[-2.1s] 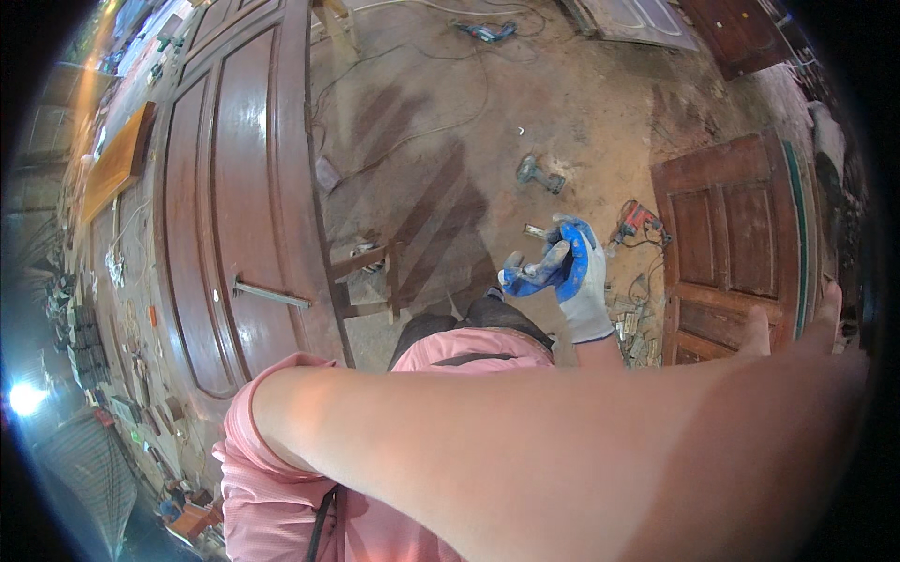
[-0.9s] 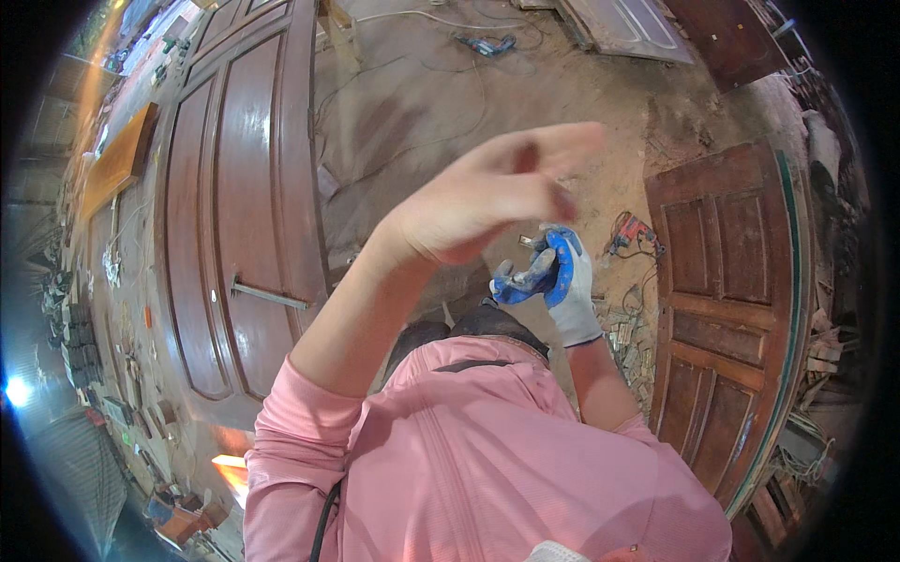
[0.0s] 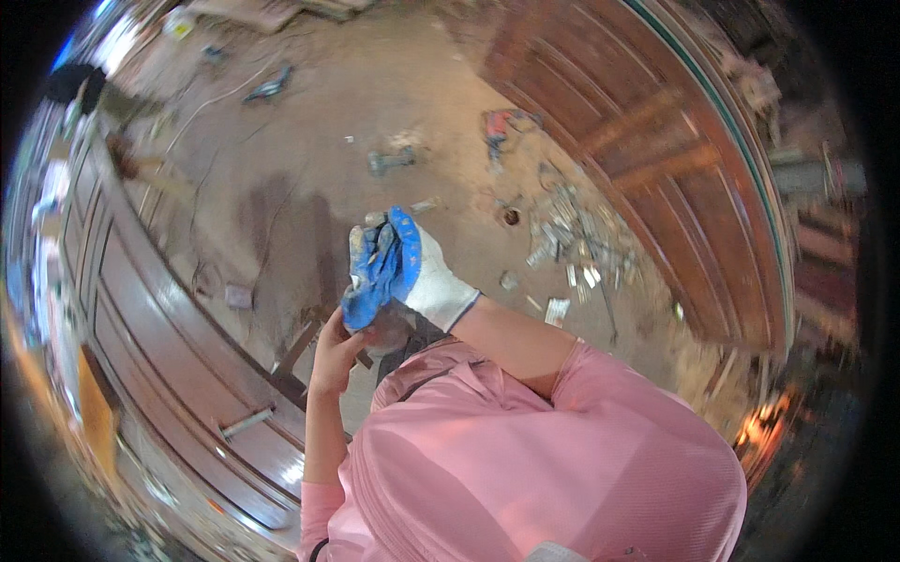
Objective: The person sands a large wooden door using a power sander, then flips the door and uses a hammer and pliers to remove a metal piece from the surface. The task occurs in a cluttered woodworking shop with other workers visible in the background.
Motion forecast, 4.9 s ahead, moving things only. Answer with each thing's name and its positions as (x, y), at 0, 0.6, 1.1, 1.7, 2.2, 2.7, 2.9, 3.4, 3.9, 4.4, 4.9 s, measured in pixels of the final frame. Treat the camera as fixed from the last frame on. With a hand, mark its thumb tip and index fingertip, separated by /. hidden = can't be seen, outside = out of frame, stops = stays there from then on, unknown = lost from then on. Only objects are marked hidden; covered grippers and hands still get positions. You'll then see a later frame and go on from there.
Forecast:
left hand: (368, 325)/(358, 296) (417, 360)/(419, 340) (422, 363)/(427, 353) (410, 326)/(429, 308) (393, 283)/(434, 266) (399, 257)/(440, 246) (407, 269)/(444, 255) (387, 218)/(387, 188) (252, 370)/(303, 328) (353, 313)/(349, 291) (402, 382)/(396, 383)
right hand: (398, 210)/(381, 218) (433, 357)/(436, 350) (457, 355)/(455, 352) (404, 379)/(412, 356) (390, 378)/(398, 362) (391, 376)/(400, 360) (395, 379)/(400, 361) (389, 346)/(396, 339) (356, 382)/(355, 362) (385, 435)/(385, 423) (489, 416)/(494, 402)

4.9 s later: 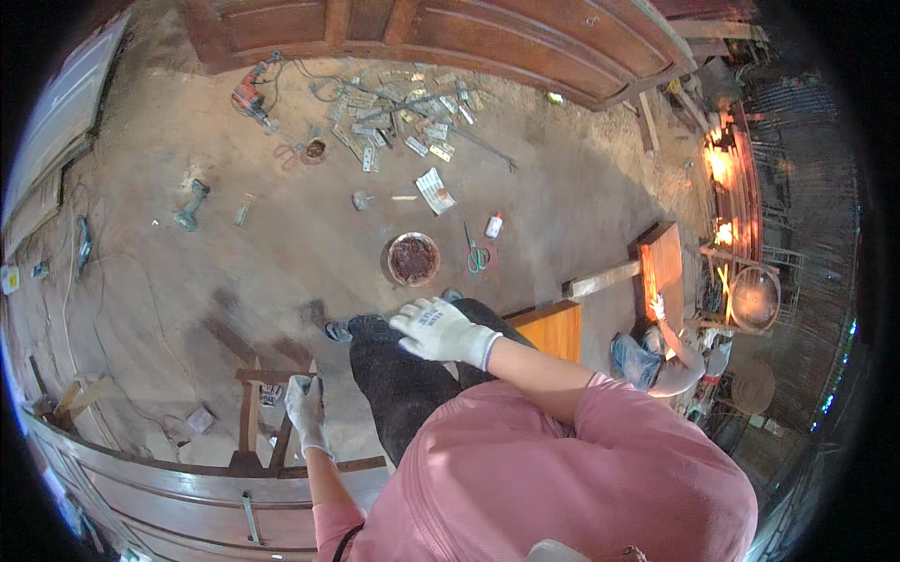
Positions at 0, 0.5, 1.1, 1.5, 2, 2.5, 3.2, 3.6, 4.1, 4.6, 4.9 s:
green-handled metal shears: (472, 250) (472, 250) (469, 248) (478, 262) (421, 351) (330, 527) outside (308, 557) stops
metal-handled hammer: (250, 520) (250, 520) (250, 520) (250, 520) (250, 520) (250, 520) (250, 520) (250, 520) (245, 493) (298, 550) (324, 559)
left hand: (316, 378)/(312, 384) (429, 388)/(406, 377) (415, 389)/(403, 382) (424, 371)/(410, 367) (434, 331)/(432, 317) (331, 495)/(333, 477) (322, 545)/(328, 532) (299, 544)/(306, 528) stops
right hand: (405, 343)/(399, 324) (491, 308)/(492, 303) (470, 268)/(477, 258) (483, 272)/(482, 271) (460, 342)/(439, 305) (340, 472)/(307, 468) (323, 520)/(322, 518) (280, 519)/(261, 517) (250, 482)/(235, 483) (294, 542)/(283, 538) (317, 548)/(308, 548)

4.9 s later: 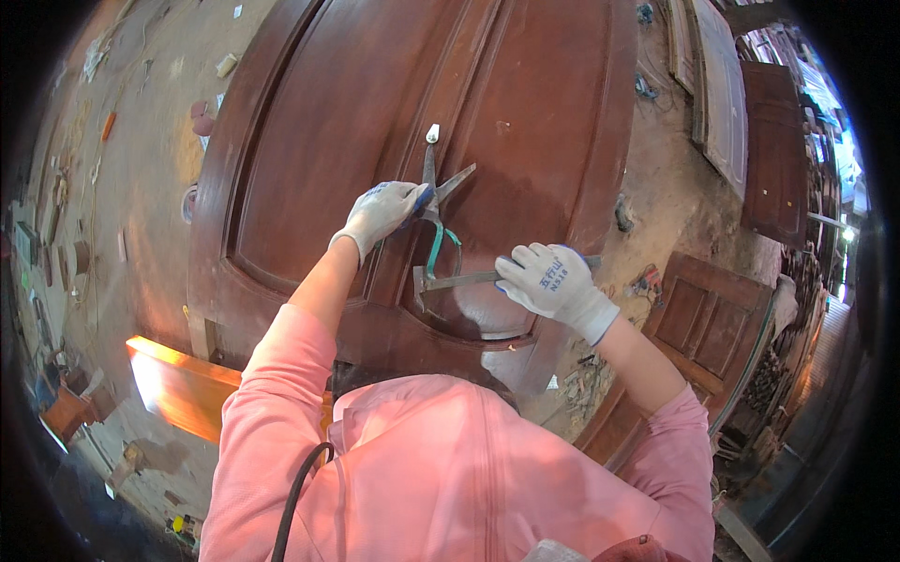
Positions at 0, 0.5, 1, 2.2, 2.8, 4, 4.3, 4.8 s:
green-handled metal shears: (430, 211) (432, 212) (433, 212) (433, 219) (435, 214) (440, 211) (438, 210) (434, 193)
metal-handled hammer: (475, 278) (476, 238) (469, 235) (469, 256) (475, 221) (493, 257) (515, 256) (532, 241)
left hand: (431, 190)/(421, 204) (431, 187)/(423, 203) (431, 188)/(422, 204) (430, 193)/(421, 208) (431, 187)/(423, 202) (436, 180)/(419, 196) (440, 189)/(415, 201) (432, 161)/(418, 180)
right hand: (504, 286)/(511, 273) (502, 246)/(511, 239) (502, 236)/(508, 231) (509, 221)/(514, 218) (510, 223)/(511, 217) (519, 264)/(535, 257) (525, 278)/(536, 275) (501, 219)/(487, 210)

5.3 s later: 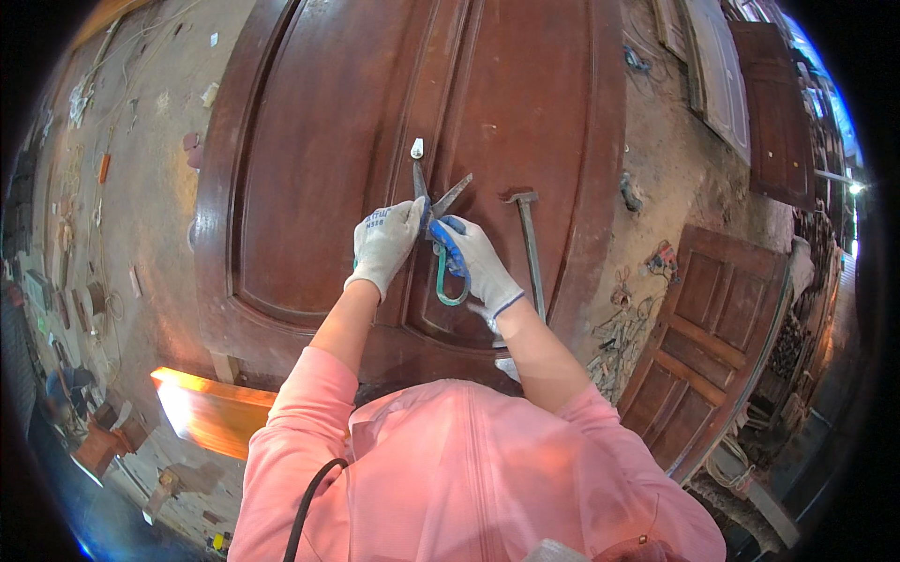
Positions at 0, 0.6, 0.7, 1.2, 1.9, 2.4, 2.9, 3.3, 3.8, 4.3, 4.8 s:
green-handled metal shears: (427, 222) (456, 138) (472, 186) (543, 294) (591, 379) (665, 399) (588, 346) (586, 311) hidden hidden hidden
small white metal fitting: (418, 148) (418, 148) (418, 148) (418, 148) (418, 148) (418, 148) (418, 148) (418, 148) (418, 148) (418, 148) outside
left hand: (421, 201)/(413, 215) (442, 140)/(438, 155) (453, 185)/(449, 194) (448, 189)/(419, 145) (519, 278)/(494, 240) (490, 256)/(472, 231) (479, 255)/(464, 230) (406, 274)/(377, 255) (496, 292)/(478, 266) (514, 208)/(486, 192) (527, 232)/(491, 217)
right hand: (434, 224)/(430, 232) (464, 160)/(461, 168) (478, 195)/(474, 198) (558, 300)/(552, 296) (601, 385)/(596, 389) (666, 407)/(665, 400) (596, 343)/(591, 342) (589, 319)/(582, 316) (610, 270)/(609, 272) (592, 52)/(585, 45) outside

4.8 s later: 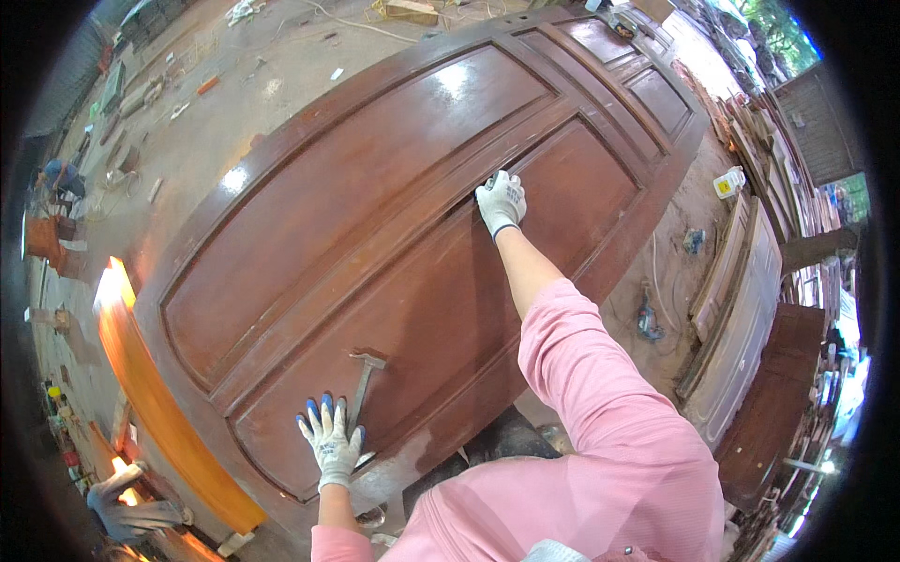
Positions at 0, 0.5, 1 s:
small white metal fitting: (491, 181) (505, 196) (493, 232)
right hand: (480, 187)/(496, 180) (506, 200)/(510, 191) (498, 233)/(493, 228)

